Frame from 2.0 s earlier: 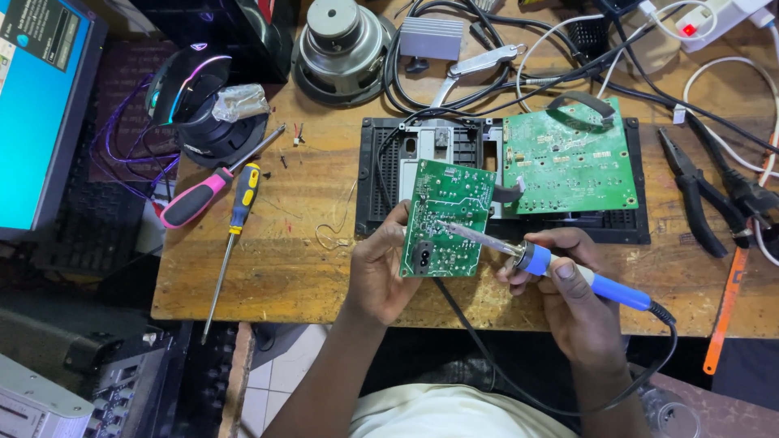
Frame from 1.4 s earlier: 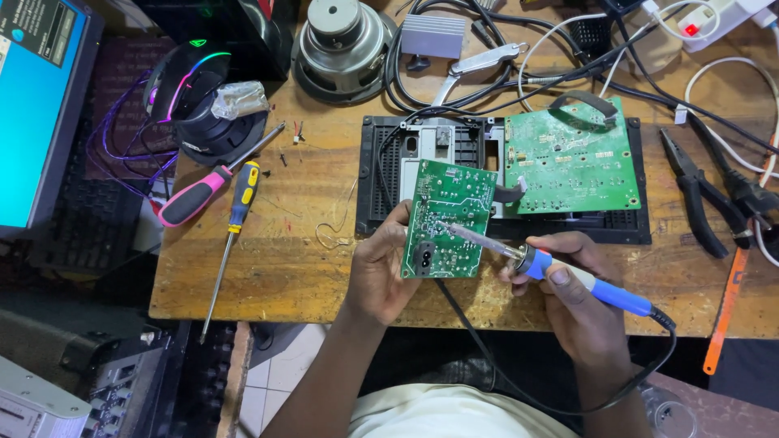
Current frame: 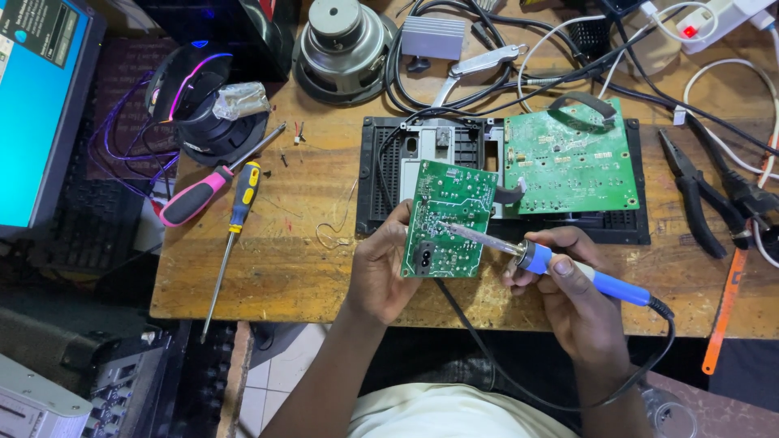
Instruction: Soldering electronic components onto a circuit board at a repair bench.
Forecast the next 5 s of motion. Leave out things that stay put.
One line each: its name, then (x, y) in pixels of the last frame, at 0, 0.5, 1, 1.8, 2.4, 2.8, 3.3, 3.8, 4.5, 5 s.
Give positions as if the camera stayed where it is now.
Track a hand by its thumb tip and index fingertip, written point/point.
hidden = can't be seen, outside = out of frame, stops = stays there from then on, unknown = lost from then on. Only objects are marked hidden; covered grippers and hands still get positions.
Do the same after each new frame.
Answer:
right hand: (555, 258)/(532, 240) (556, 259)/(531, 239) (557, 259)/(532, 239) (556, 266)/(528, 241) (543, 280)/(528, 248) (549, 269)/(528, 245) (551, 266)/(528, 247) (552, 264)/(526, 243) (562, 258)/(534, 240) (550, 269)/(530, 243)

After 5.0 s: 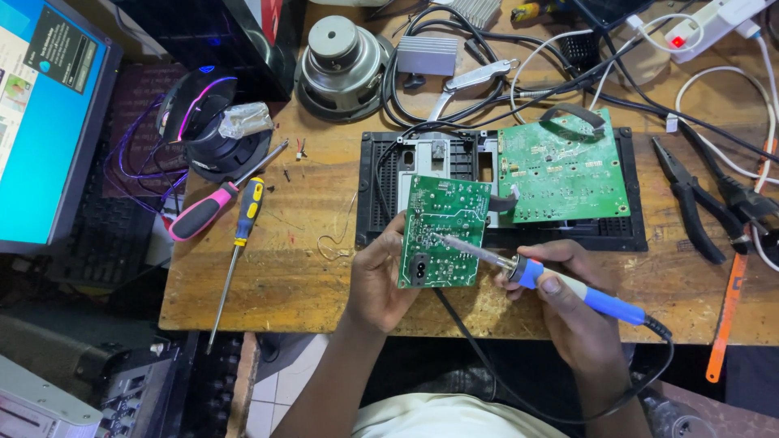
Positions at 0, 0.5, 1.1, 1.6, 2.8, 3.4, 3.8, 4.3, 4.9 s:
right hand: (542, 277)/(522, 252) (538, 282)/(524, 255) (557, 271)/(535, 252) (548, 276)/(524, 255) (555, 274)/(535, 252) (552, 274)/(531, 254) (553, 275)/(532, 253) (550, 275)/(531, 254) (547, 279)/(530, 255)

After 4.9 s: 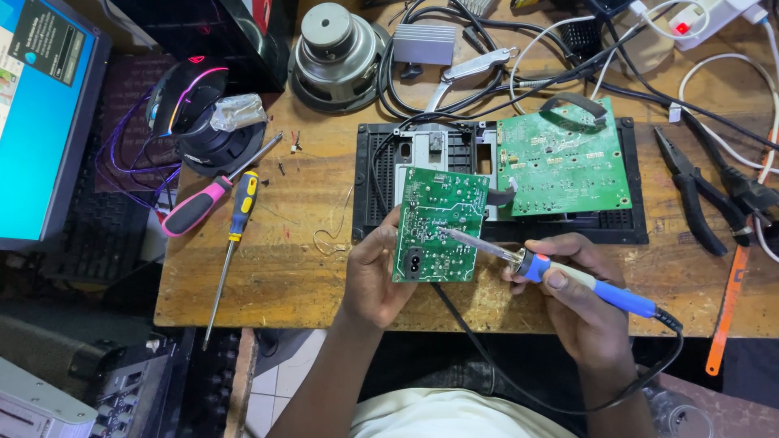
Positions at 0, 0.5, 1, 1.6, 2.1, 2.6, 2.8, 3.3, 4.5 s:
blue-handled soldering iron: (550, 270) (548, 270) (564, 269) (557, 275) (556, 273) (566, 271) (559, 273) (557, 278) (577, 273)
right hand: (546, 273)/(530, 248) (545, 271)/(528, 249) (565, 266)/(543, 245) (554, 275)/(536, 251) (554, 270)/(535, 250) (567, 266)/(543, 250) (560, 268)/(538, 250) (556, 272)/(538, 254) (581, 268)/(556, 251)

